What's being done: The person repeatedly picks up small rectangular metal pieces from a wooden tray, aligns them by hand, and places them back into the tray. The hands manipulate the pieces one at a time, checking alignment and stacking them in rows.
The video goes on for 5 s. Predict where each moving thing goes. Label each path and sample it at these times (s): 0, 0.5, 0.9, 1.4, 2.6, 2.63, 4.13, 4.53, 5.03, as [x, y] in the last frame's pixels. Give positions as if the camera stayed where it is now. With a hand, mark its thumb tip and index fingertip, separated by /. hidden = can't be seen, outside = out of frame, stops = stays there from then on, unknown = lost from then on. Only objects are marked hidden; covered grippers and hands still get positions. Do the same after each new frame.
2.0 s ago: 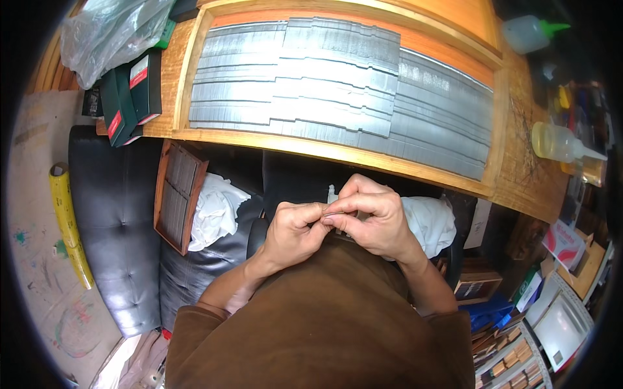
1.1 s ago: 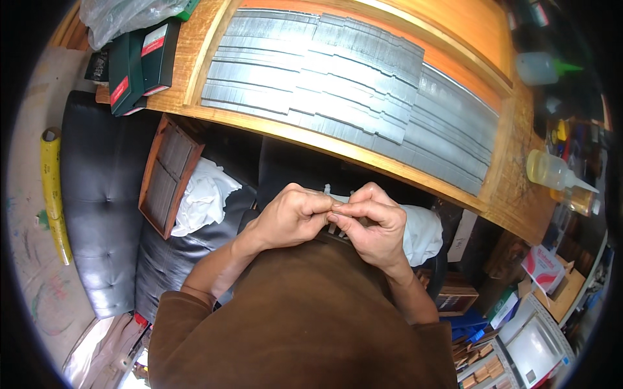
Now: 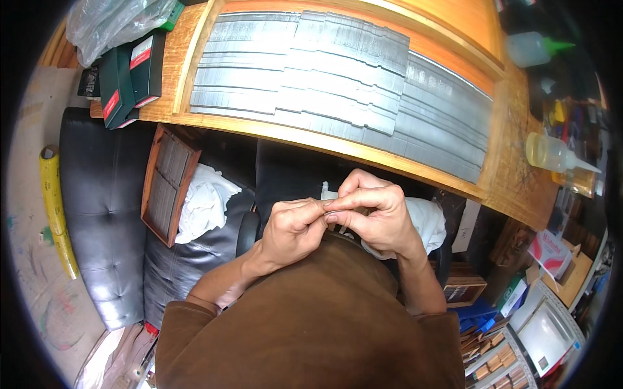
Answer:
stack of thin metal needles: [326, 211] [326, 211] [326, 212] [331, 202] [358, 210] [361, 211] [377, 218] [376, 219] [376, 208]
left hand: [328, 213]/[337, 207] [329, 214]/[338, 206] [329, 214]/[338, 209] [343, 208]/[343, 204] [372, 217]/[377, 206] [377, 220]/[382, 207] [382, 188]/[390, 193] [379, 200]/[389, 192] [387, 206]/[388, 203]
right hand: [328, 218]/[327, 206] [328, 218]/[328, 209] [328, 217]/[328, 209] [335, 213]/[342, 185] [364, 233]/[376, 230] [368, 233]/[379, 231] [366, 248]/[381, 251] [366, 246]/[381, 249] [361, 246]/[379, 246]

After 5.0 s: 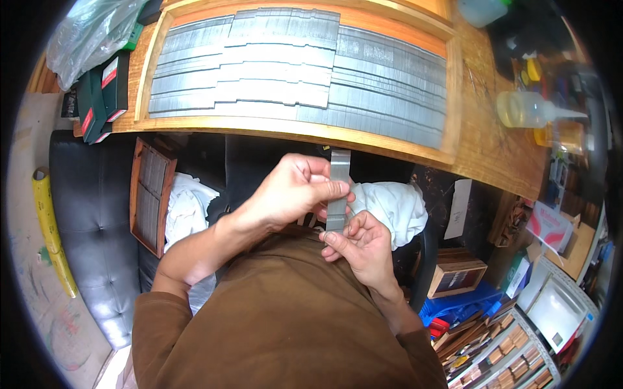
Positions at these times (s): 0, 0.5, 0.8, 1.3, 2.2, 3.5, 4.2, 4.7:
stack of thin metal needles: [338, 192] [332, 191] [330, 195] [329, 197] [315, 215] [279, 159] outside outside
left hand: [346, 187]/[350, 185] [345, 179]/[346, 178] [342, 178]/[343, 179] [341, 177]/[343, 181] [326, 206]/[333, 207] [300, 176]/[285, 90] [201, 69]/[180, 57] [201, 69]/[186, 60]
right hand: [328, 234]/[349, 232] [321, 230]/[344, 225] [333, 212]/[347, 204] [336, 160]/[325, 160] [315, 188]/[309, 180] [280, 155]/[273, 137] outside outside

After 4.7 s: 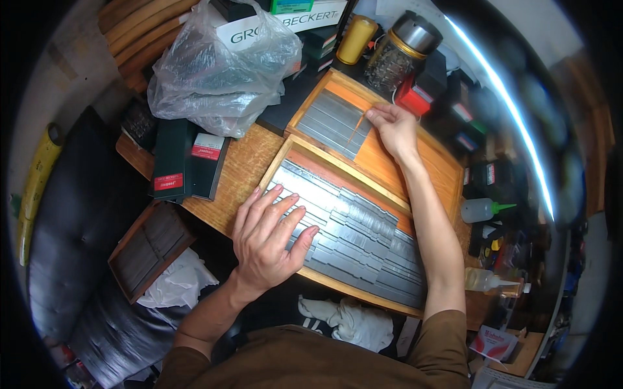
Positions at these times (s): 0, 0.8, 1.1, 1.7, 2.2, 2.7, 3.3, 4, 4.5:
stack of thin metal needles: [361, 134] [348, 134] hidden hidden hidden hidden hidden hidden hidden
stack of thin metal needles: hidden hidden hidden [377, 241] [384, 238] [386, 242] [334, 325] [340, 319] [339, 320]
left hand: [313, 228]/[302, 210] [309, 225]/[300, 212] [304, 224]/[299, 211] [356, 276]/[359, 255] [356, 278]/[357, 257] [366, 266]/[370, 250] [336, 321]/[341, 317] [354, 310]/[352, 308] [351, 315]/[347, 308]
right hand: [370, 113]/[374, 111] [341, 112]/[338, 119] [357, 145]/[355, 143] [371, 248]/[387, 231] [382, 243]/[398, 233] [384, 242]/[397, 238] [332, 341]/[346, 324] [319, 350]/[323, 342] [333, 356]/[339, 349]

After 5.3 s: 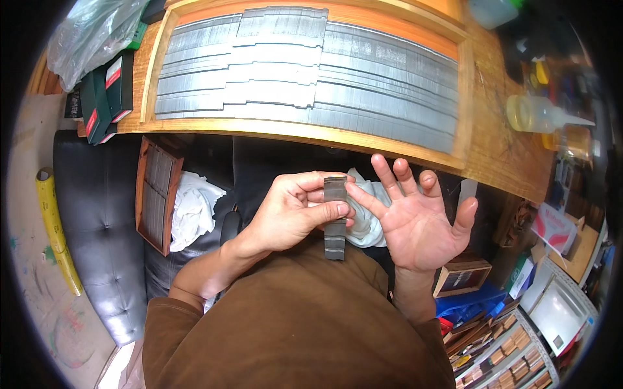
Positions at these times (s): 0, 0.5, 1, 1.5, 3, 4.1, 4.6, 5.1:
stack of thin metal needles: [335, 218] [334, 219] [338, 226] [341, 229] [325, 194] [352, 218] [345, 231] [342, 240]
white wiping cloth: [367, 216] [367, 216] [367, 216] [367, 216] [367, 216] [381, 203] [379, 209] [379, 211]
left hand: [345, 206]/[352, 179] [345, 207]/[353, 182] [350, 212]/[357, 189] [352, 217]/[361, 192] [334, 199]/[337, 185] [360, 223]/[364, 218] [355, 229]/[358, 223] [355, 225]/[360, 216]
right hand: [479, 206]/[434, 186] [476, 204]/[429, 187] [477, 204]/[427, 188] [476, 204]/[426, 191] [334, 245]/[332, 237] [401, 174]/[368, 184] [348, 195]/[353, 191] [351, 210]/[351, 192]

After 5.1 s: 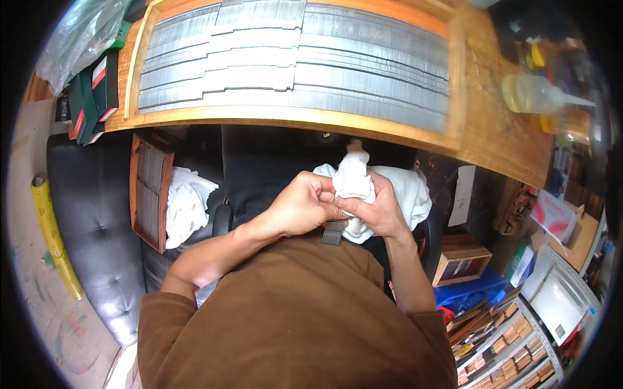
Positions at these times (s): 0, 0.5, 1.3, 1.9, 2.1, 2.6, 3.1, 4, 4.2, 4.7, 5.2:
stack of thin metal needles: [335, 229] [332, 206] [329, 178] [335, 172] [367, 132] [332, 216] [307, 178] [281, 183] [285, 182] stops
white wiping cloth: [370, 196] [380, 194] [398, 193] stops
left hand: [348, 213]/[353, 204] [342, 211]/[344, 204] [340, 161]/[343, 161] [349, 184]/[357, 168] [358, 142]/[386, 119] [347, 201]/[353, 199] [316, 175]/[322, 168] [287, 187]/[292, 179] [288, 189]/[294, 177] stops
right hand: [343, 198]/[343, 179] [365, 165]/[375, 156] [312, 237]/[311, 227] [344, 224]/[372, 185] [364, 143]/[375, 105] [337, 179]/[339, 165] [310, 172]/[309, 159] [282, 188]/[278, 174] [285, 188]/[281, 172] [287, 190]/[286, 180] [288, 191]/[290, 181]

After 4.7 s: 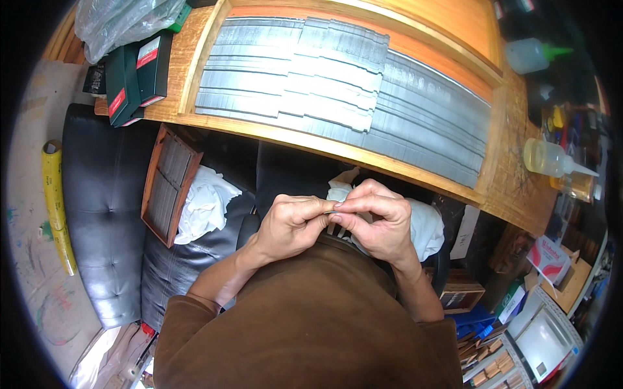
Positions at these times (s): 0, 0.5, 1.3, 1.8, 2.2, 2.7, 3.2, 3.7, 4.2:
left hand: [331, 216]/[339, 206] [331, 215]/[343, 205] [332, 215]/[343, 205] [338, 217]/[343, 206] [337, 219]/[341, 207] [338, 215]/[347, 207] stops
right hand: [333, 217]/[335, 208] [334, 217]/[339, 210] [334, 217]/[342, 211] [338, 213]/[343, 209] [338, 214]/[342, 209] [472, 227]/[479, 227] [380, 233]/[384, 228] [347, 221]/[349, 215] [349, 217]/[351, 213]

